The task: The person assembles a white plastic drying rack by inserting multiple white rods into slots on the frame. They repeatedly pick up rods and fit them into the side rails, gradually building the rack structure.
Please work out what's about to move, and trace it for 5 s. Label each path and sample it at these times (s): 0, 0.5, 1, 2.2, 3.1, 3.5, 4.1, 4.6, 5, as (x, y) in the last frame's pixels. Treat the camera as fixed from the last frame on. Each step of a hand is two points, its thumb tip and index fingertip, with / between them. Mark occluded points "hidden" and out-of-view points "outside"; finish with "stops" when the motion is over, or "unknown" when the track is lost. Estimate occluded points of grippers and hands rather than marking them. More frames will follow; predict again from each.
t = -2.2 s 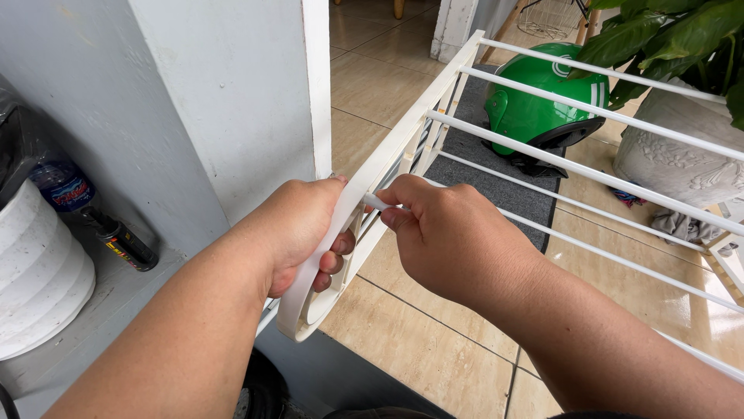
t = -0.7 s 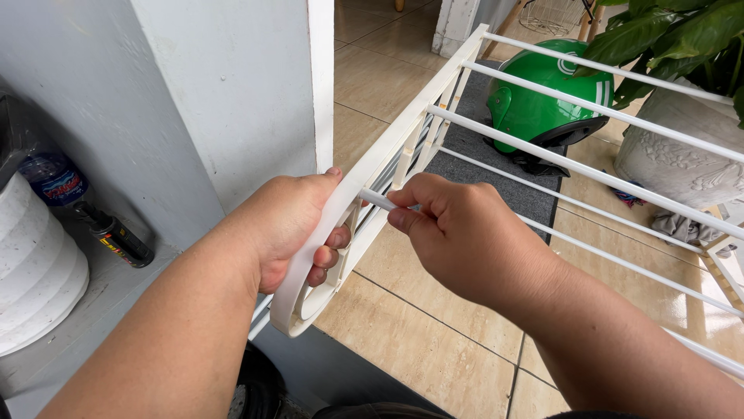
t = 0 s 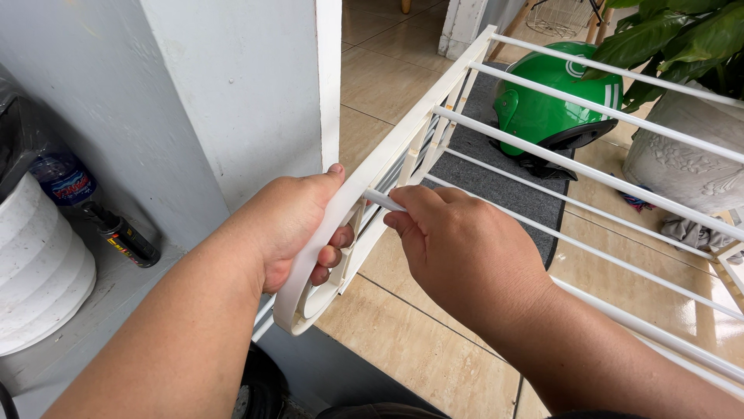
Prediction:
white plastic drying rack: (564, 162) (560, 164) (563, 162) (560, 169) (555, 168) (548, 163) stops
white rod: (558, 285) (532, 278) (559, 286) (550, 293) (545, 288) (534, 286) (535, 273) (536, 282) (536, 283)
right hand: (394, 218)/(398, 204) (384, 210)/(382, 222) (387, 214)/(384, 196) (391, 227)/(392, 213) (393, 227)/(401, 222) (380, 218)/(399, 237) (384, 210)/(383, 202) (380, 217)/(383, 216) (373, 210)/(381, 208)

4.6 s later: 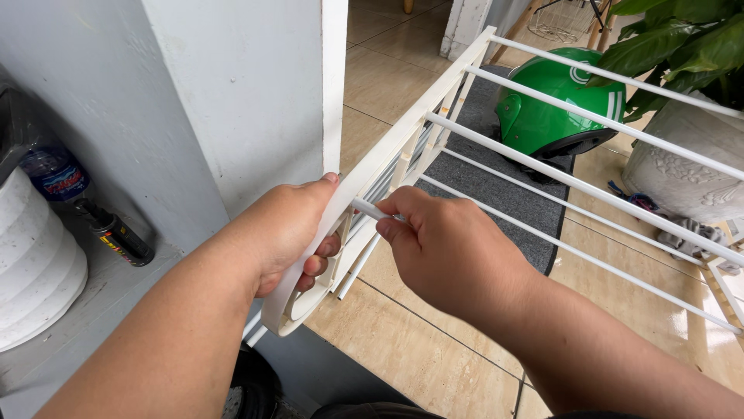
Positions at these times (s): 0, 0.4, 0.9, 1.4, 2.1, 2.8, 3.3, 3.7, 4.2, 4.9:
white plastic drying rack: (560, 176) (559, 177) (568, 193) (587, 255) (621, 269) outside outside outside outside outside
white rod: (546, 303) (546, 304) (552, 325) outside outside outside outside outside outside outside
left hand: (338, 172)/(352, 222) (339, 170)/(356, 216) (345, 179)/(345, 220) (336, 247)/(325, 246) (488, 371)/(485, 297) outside outside outside outside outside
right hand: (386, 226)/(389, 224) (380, 218)/(387, 216) (383, 250)/(385, 235) (444, 333)/(452, 302) outside outside outside outside outside outside

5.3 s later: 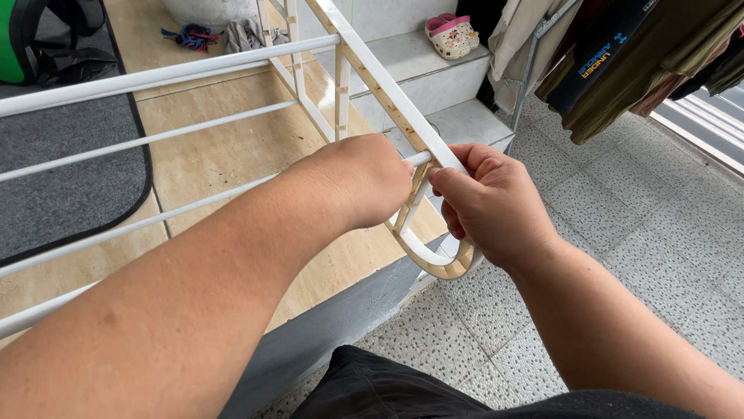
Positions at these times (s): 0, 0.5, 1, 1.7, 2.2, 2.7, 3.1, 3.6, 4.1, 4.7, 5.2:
white plastic drying rack: (209, 87) (210, 72) (213, 65) (202, 67) (206, 62) (198, 60) (196, 60) (195, 64) (202, 66) (202, 58) (209, 109)
white rod: (198, 247) (203, 251) (199, 249) (197, 252) (192, 243) (190, 242) (188, 242) (181, 251) (201, 247) (205, 234) (189, 268)
left hand: (408, 168)/(390, 188) (404, 192)/(390, 176) (414, 170)/(396, 187) (397, 188)/(388, 161) (415, 164)/(399, 183) (393, 178)/(387, 155) (397, 169)/(381, 169) (403, 159)/(393, 188) (395, 175)/(385, 158) (390, 163)/(382, 156) (388, 176)/(384, 156)
right hand: (433, 170)/(428, 165) (432, 172)/(427, 167) (427, 174)/(423, 168) (426, 170)/(421, 166) (422, 167)/(421, 168) (423, 162)/(418, 160) (420, 164)/(416, 162) (418, 164)/(414, 161) (420, 163)/(427, 137) (435, 180)/(436, 131) (439, 183)/(439, 137)

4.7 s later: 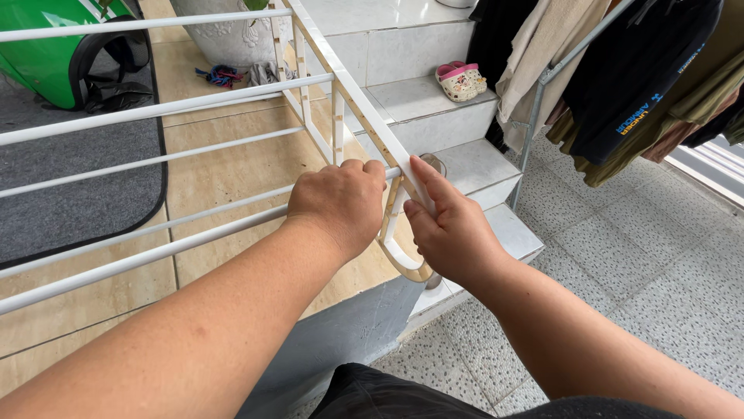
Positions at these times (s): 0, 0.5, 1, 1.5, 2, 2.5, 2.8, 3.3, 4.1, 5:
white plastic drying rack: (209, 101) (211, 140) (201, 116) (194, 125) (188, 122) (190, 120) (186, 126) (194, 120) (190, 123) (186, 125)
white rod: (192, 242) (183, 253) (187, 242) (187, 247) (179, 246) (182, 250) (178, 250) (185, 241) (178, 243) (181, 256)

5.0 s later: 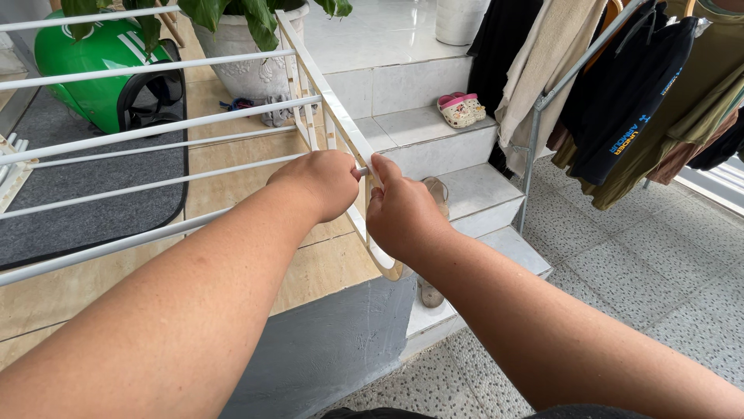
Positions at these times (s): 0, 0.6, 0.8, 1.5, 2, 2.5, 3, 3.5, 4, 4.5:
white plastic drying rack: (192, 121) (192, 116) (191, 117) (189, 118) (191, 115) (192, 116) (174, 111) (117, 127) (140, 92) (131, 99)
white rod: (180, 227) (179, 213) (181, 215) (177, 218) (180, 212) (182, 216) (147, 203) (110, 167) (111, 56) outside
left hand: (346, 178)/(349, 187) (337, 180)/(343, 165) (333, 179)/(338, 172) (343, 173)/(346, 179) (354, 170)/(346, 170) (355, 165)/(356, 175) (280, 210)/(274, 156) (30, 200)/(14, 191) outside outside
right hand: (379, 192)/(378, 156) (377, 189)/(381, 152) (375, 190)/(378, 153) (378, 188)/(380, 152) (377, 184)/(381, 149) (381, 188)/(383, 151) (377, 163)/(385, 131) (362, 133)/(379, 103) (372, 172)/(366, 133) (421, 57)/(388, 71)

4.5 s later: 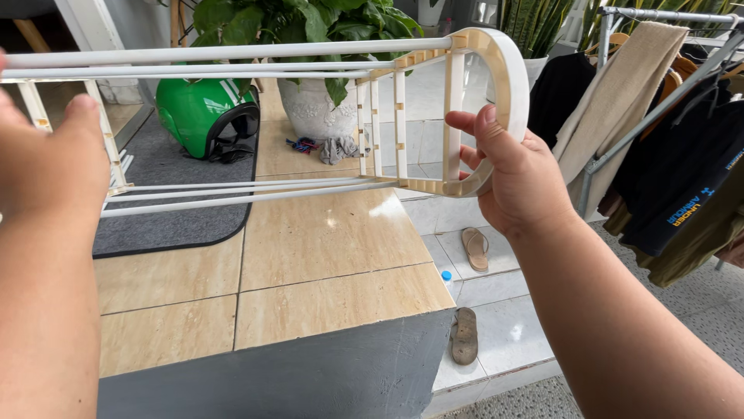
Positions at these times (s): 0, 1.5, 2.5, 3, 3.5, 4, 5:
white plastic drying rack: (262, 122) (28, 184) (62, 217) (90, 245) (230, 229) (246, 217) (241, 199)
white rod: (221, 52) (99, 149) (194, 246) (276, 330) (378, 329) (346, 300) (243, 307)
left hand: (75, 113)/(35, 94) outside unknown
right hand: (486, 107)/(454, 116) (451, 344)/(516, 342) (126, 171)/outside unknown

